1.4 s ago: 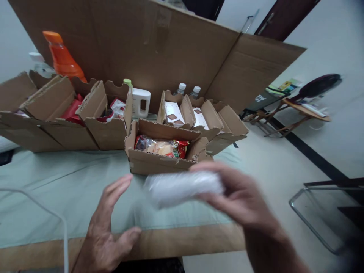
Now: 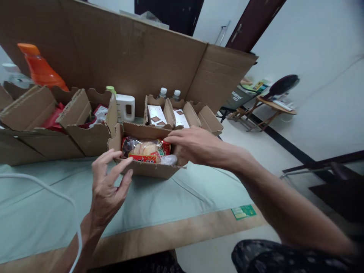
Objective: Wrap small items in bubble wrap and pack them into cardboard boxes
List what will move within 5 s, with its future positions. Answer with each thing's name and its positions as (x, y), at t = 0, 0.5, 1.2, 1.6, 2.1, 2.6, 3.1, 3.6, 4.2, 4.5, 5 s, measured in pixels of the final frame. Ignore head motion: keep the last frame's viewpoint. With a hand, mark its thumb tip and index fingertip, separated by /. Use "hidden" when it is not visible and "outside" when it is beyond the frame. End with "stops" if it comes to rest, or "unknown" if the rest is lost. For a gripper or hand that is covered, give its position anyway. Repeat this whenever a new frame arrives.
rolled bubble wrap bundle: (169, 160) (170, 172) (170, 189) (147, 199) (152, 177) (120, 143) hidden hidden hidden hidden hidden
cardboard box with rice cracker packet: (148, 155) (147, 155) (152, 177) (140, 179) (148, 161) (128, 137) (128, 125) (120, 121) stops
cardboard box with maroon and white pouch: (94, 124) (94, 124) (94, 124) (94, 124) (94, 124) (94, 124) (94, 124) (94, 124) (94, 122) (83, 145) (132, 187)
left hand: (129, 170)/(132, 159) (131, 167)/(120, 151) (120, 182)/(110, 163) (123, 211)/(109, 187) (145, 200)/(133, 177) (119, 171)/(109, 158) (131, 160)/(113, 144) (129, 182)/(131, 167) (74, 210)/(75, 201) (58, 212)/(46, 202) (82, 230)/(74, 204)

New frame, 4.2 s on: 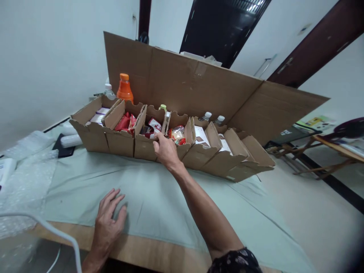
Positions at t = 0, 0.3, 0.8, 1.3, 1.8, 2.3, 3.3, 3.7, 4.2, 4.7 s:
cardboard box with maroon and white pouch: (150, 133) (146, 152) (176, 201) (180, 169) (187, 166) (185, 165) (180, 168) (186, 162) (184, 164) (186, 166)
bubble wrap sheet: (28, 190) (28, 190) (28, 190) (28, 190) (20, 194) (84, 202) (171, 213) (171, 213) (171, 213) (172, 224)
left hand: (123, 204)/(124, 196) (114, 201)/(104, 188) (129, 225)/(124, 198) (152, 185)/(146, 167) (61, 207)/(60, 197) unknown
right hand: (154, 142)/(153, 138) (154, 172)/(150, 175) (214, 248)/(214, 213) (198, 196)/(198, 183) (192, 193)/(193, 187) (198, 202)/(200, 192) (201, 197)/(203, 180) (196, 183)/(197, 178) (196, 187)/(197, 182) (197, 222)/(196, 225)

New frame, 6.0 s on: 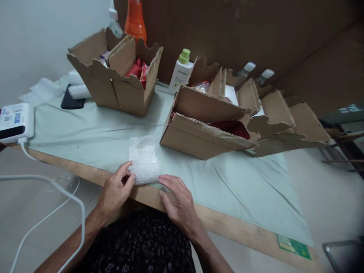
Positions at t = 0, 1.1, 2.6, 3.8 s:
cardboard box with maroon and white pouch: (208, 127) (208, 127) (208, 127) (202, 133)
bubble wrap sheet: (143, 162) (142, 163) (168, 188) (208, 139)
left hand: (133, 173)/(133, 163) (134, 175)/(137, 165) (162, 188)/(171, 165) (175, 144)/(180, 141)
right hand: (162, 190)/(156, 181) (150, 175)/(144, 173) (176, 185)/(172, 185) (223, 138)/(225, 143)

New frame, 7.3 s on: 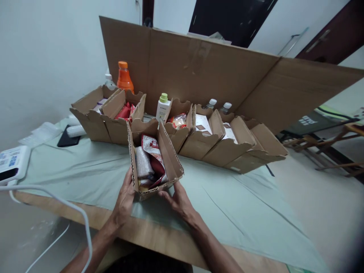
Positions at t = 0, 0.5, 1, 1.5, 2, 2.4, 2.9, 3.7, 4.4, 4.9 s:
cardboard box with maroon and white pouch: (152, 161) (153, 153) (144, 138) (151, 124) (150, 114) stops
cardboard box with red packets: (124, 115) (124, 115) (124, 115) (124, 115) (124, 115) (124, 115) (120, 148) (158, 162) (175, 152) (174, 150)
bubble wrap sheet: (143, 163) (143, 156) (138, 138) (146, 122) (149, 118) (149, 118) hidden hidden hidden hidden
right hand: (159, 192)/(162, 174) (158, 187)/(162, 170) (157, 183)/(158, 164) (157, 185)/(155, 169) (158, 179)/(153, 170) (125, 130)/(124, 117) (142, 170)/(134, 169) (176, 186)/(179, 181) (183, 179)/(184, 177) (158, 197)/(150, 188)

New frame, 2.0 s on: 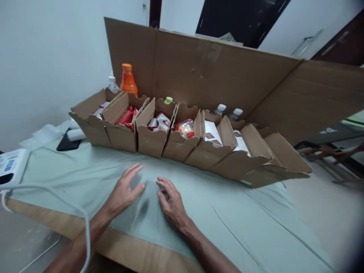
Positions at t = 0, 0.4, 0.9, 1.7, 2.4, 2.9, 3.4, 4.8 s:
cardboard box with red packets: (126, 122) (126, 122) (115, 159) (159, 175) (179, 163) (175, 164) stops
left hand: (141, 182)/(142, 166) (110, 192)/(109, 180) (85, 189)/(78, 175) (132, 192)/(125, 171) (142, 185)/(138, 166) (161, 258)/(160, 208) outside/(165, 244) (135, 233)/(129, 237)
right hand: (160, 191)/(154, 181) (125, 137)/(124, 122) (141, 185)/(131, 184) (179, 203)/(182, 196) (187, 193)/(188, 190) (157, 223)/(148, 213) (73, 131)/(62, 133) (121, 144)/(114, 145)

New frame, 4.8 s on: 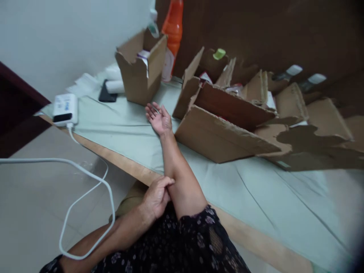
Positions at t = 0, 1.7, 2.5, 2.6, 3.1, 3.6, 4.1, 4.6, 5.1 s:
bubble wrap sheet: (84, 85) hidden (154, 154) (177, 168) (196, 183) (191, 197) (195, 187) (191, 180) (196, 177)
right hand: (160, 103)/(155, 103) (150, 106)/(147, 106) (179, 167)/(174, 157) (202, 176)/(197, 166) (219, 182)/(215, 169) (193, 225)/(185, 209) (220, 214)/(200, 201) (194, 205)/(189, 194) (207, 193)/(202, 184)

